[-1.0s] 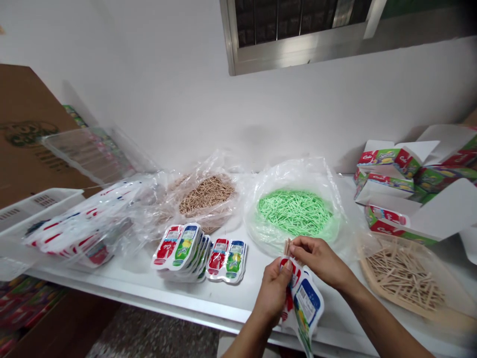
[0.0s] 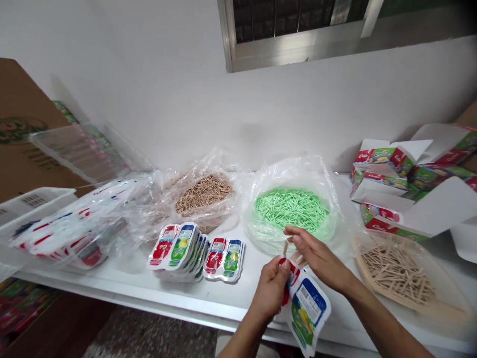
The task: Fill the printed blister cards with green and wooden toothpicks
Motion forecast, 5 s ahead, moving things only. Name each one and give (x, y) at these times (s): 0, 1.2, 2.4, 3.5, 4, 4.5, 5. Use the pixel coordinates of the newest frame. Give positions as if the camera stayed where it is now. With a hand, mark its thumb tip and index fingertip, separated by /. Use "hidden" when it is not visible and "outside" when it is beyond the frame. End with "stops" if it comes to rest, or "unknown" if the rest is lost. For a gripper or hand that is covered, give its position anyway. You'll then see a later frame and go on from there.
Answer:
red and green printed blister card: (303, 303) (311, 273) (281, 258) (259, 199) (289, 186) (286, 194) (283, 204)
bunch of green toothpicks: hidden hidden hidden hidden (295, 199) (298, 198) (306, 215)
left hand: (290, 261)/(296, 270) (311, 271)/(300, 259) (280, 253)/(277, 258) (257, 199)/(256, 207) (289, 190)/(291, 191) unknown

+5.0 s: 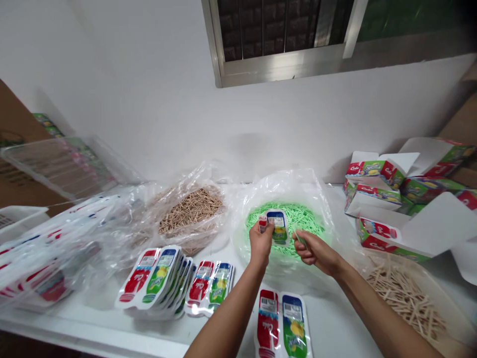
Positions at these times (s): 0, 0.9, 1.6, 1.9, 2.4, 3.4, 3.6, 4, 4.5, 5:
red and green printed blister card: (274, 226) (281, 290) (274, 287) (274, 292) (285, 297) (279, 312) (278, 312) (276, 312) (276, 315) (277, 316)
bunch of green toothpicks: (300, 239) (295, 266) (292, 280) (293, 284) (297, 280) (274, 273) (275, 273) (273, 275) (272, 279) (273, 282)
left hand: (273, 221)/(272, 228) (283, 284)/(280, 288) (278, 288)/(278, 286) (272, 297)/(280, 284) (286, 307)/(293, 310) (281, 297)/(283, 299) (282, 300)/(283, 300) (278, 301)/(282, 304) (278, 305)/(282, 302) (279, 306)/(284, 308)
right hand: (295, 230)/(297, 239) (294, 274)/(296, 279) (298, 296)/(304, 303) (298, 299)/(306, 306) (300, 293)/(281, 272) (288, 280)/(290, 288) (286, 278)/(280, 274) (287, 280)/(284, 285) (283, 279)/(284, 286) (280, 278)/(280, 284)

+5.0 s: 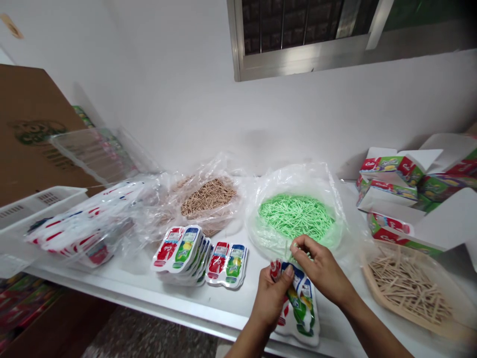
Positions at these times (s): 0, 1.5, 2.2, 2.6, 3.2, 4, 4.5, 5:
red and green printed blister card: (291, 280) (231, 256) (227, 261) stops
red and green printed blister card: (297, 313) (297, 313) (297, 313) (290, 298) (295, 295) (282, 267) (258, 249) (278, 197)
left hand: (294, 269)/(297, 274) (228, 250)/(222, 233) (269, 287)/(258, 280) (273, 289)/(271, 294) (293, 279)/(291, 286) (287, 261)/(282, 259) (262, 241)/(261, 242) (278, 195)/(276, 203)
right hand: (295, 249)/(295, 254) (248, 246)/(247, 254) (265, 252)/(265, 253) (297, 277)/(298, 277) (302, 284)/(302, 290) (292, 224)/(290, 224) (286, 221)/(287, 216) (298, 218)/(299, 221)

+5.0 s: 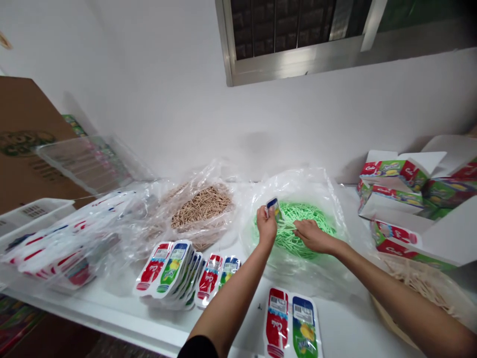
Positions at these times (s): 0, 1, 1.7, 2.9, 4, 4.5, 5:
red and green printed blister card: (273, 210) (281, 205) (276, 219) (279, 278) (278, 316) (284, 321) (285, 321)
bunch of green toothpicks: (289, 227) (301, 222) (303, 232) (293, 269) (275, 271) (278, 275) (280, 277)
left hand: (273, 207)/(271, 216) (280, 206)/(281, 213) (277, 217)/(276, 225) (271, 282)/(278, 271) (282, 287)/(284, 293) (284, 288)/(287, 296) (287, 291)/(290, 299)
right hand: (295, 231)/(297, 234) (302, 219)/(298, 218) (299, 235)/(299, 238) (299, 278)/(305, 283) (288, 277)/(294, 291) (289, 276)/(291, 284) (287, 279)/(285, 282)

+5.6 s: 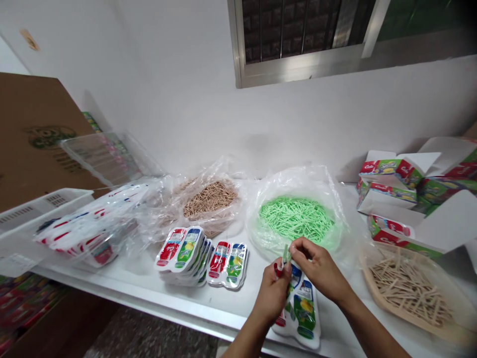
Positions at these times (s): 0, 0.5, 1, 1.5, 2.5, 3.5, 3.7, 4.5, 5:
red and green printed blister card: (291, 280) (292, 278) (310, 271) (308, 259) (311, 258) (385, 219) (382, 217) (314, 254) (316, 260)
bunch of green toothpicks: (286, 254) (293, 254) (322, 255) hidden hidden hidden hidden hidden hidden
bunch of wooden toothpicks: hidden hidden hidden hidden hidden (438, 247) (406, 250) (347, 241) (390, 255)
left hand: (292, 264)/(297, 272) (297, 266)/(302, 266) (311, 266)/(313, 262) (306, 253)/(305, 258) (310, 250)/(307, 259) (394, 217)/(394, 224) (377, 219)/(379, 226) (311, 254)/(310, 260) (312, 259)/(313, 268)
right hand: (292, 250)/(292, 255) (298, 258)/(286, 245) (330, 263)/(322, 257) (405, 278)/(395, 278) (392, 262)/(383, 265) (433, 244)/(421, 246) (410, 246)/(392, 247) (358, 253)/(340, 245) (398, 265)/(384, 257)

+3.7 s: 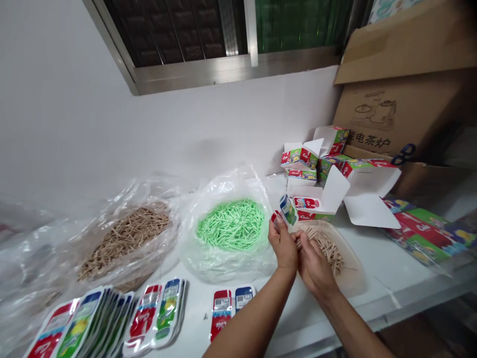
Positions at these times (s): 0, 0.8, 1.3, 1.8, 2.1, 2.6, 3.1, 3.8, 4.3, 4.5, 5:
red and green printed blister card: (285, 213) (230, 278) (233, 284) (222, 295) (232, 294) (217, 343) (210, 348) (211, 352) outside stops
bunch of wooden toothpicks: (303, 238) (257, 250) (302, 240) (234, 283) (239, 286) (201, 285) (192, 290) (190, 293) (189, 296) stops
left hand: (279, 217)/(286, 220) (226, 280)/(228, 286) (228, 285)/(232, 293) (223, 294)/(226, 301) (221, 322)/(234, 296) (207, 302)/(218, 302) (195, 307)/(208, 309) (196, 310)/(210, 307) (193, 315)/(208, 315) stops
right hand: (303, 234)/(295, 237) (264, 262)/(254, 255) (307, 248)/(300, 243) (244, 289)/(247, 295) (248, 289)/(242, 287) (207, 293)/(207, 299) (204, 293)/(206, 300) (193, 295)/(194, 303) (196, 296)/(196, 300) (184, 298)/(187, 308) (202, 295)/(202, 303)

